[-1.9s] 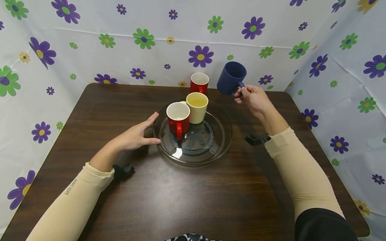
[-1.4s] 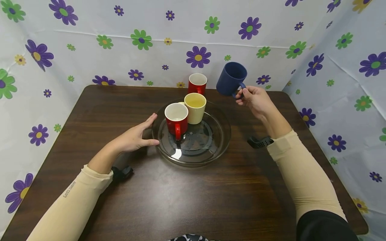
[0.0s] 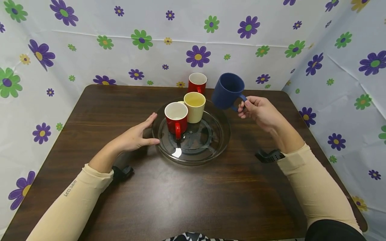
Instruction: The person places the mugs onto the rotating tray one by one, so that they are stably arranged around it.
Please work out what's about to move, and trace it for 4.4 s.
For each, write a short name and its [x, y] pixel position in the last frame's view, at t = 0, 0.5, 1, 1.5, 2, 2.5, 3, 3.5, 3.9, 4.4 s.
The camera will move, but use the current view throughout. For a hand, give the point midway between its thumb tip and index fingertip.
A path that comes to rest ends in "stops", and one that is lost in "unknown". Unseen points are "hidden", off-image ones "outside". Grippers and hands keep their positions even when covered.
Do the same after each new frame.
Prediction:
blue mug: [227, 91] [222, 99] [217, 108] [210, 117] [207, 119] [204, 121] [202, 123] [201, 123] [202, 122] [204, 122]
right hand: [244, 104] [240, 110] [235, 117] [229, 122] [225, 124] [222, 124] [220, 125] [218, 124] [218, 123] [218, 121]

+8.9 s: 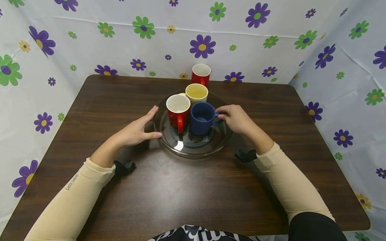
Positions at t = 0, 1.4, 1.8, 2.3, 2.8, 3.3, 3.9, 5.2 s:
blue mug: [202, 118] [198, 125] [196, 125] [195, 126] [195, 126] [195, 126] [194, 126] [191, 126]
yellow mug: [197, 96] [197, 96] [197, 96] [197, 96] [197, 96] [197, 96] [197, 96] [204, 101]
right hand: [217, 114] [214, 124] [213, 125] [212, 126] [211, 126] [212, 123] [225, 122] [230, 121]

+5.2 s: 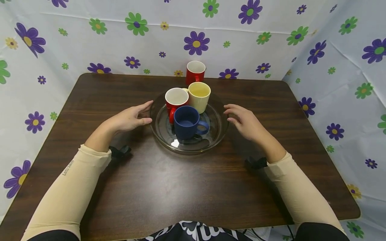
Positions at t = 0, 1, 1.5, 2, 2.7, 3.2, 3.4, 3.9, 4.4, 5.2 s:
blue mug: [186, 123] [183, 121] [183, 121] [182, 120] [179, 117] stops
red mug with white interior: [177, 103] [181, 99] [182, 99] [184, 98] [190, 98] [191, 99] [191, 99] [195, 101] stops
yellow mug: [199, 97] [205, 101] [205, 101] [207, 102] [212, 108] [212, 109] [212, 109] [214, 113] stops
right hand: [226, 116] [225, 127] [228, 117] [227, 108] [227, 120] [226, 121] [226, 122] [224, 131] [226, 129] [223, 114]

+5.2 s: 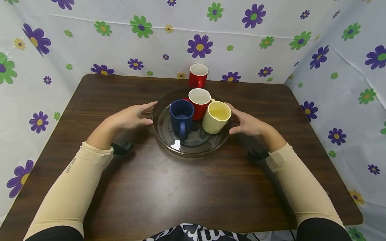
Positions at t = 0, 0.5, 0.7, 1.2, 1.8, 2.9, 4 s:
blue mug: [182, 116] [182, 113] [182, 113] [183, 112] [184, 111] [186, 109] [189, 108]
red mug with white interior: [199, 104] [204, 106] [205, 107] [206, 107] [208, 107] [211, 111] [213, 114]
yellow mug: [217, 117] [216, 124] [215, 126] [215, 127] [213, 129] [207, 134] [203, 135]
right hand: [225, 117] [224, 128] [224, 130] [228, 129] [231, 122] [225, 126] [232, 113]

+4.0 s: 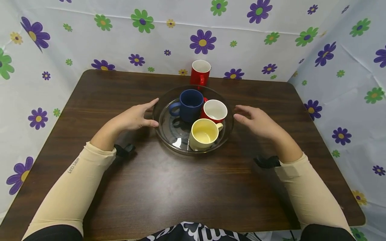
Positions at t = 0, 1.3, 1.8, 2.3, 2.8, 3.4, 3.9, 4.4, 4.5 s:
red mug with white interior: [200, 72] [200, 72] [200, 72] [201, 72] [204, 73] [214, 70] [221, 69] [227, 68] [227, 68]
right hand: [235, 111] [209, 81] [206, 78] [206, 82] [213, 78] [224, 75] [233, 75] [240, 74] [240, 74]

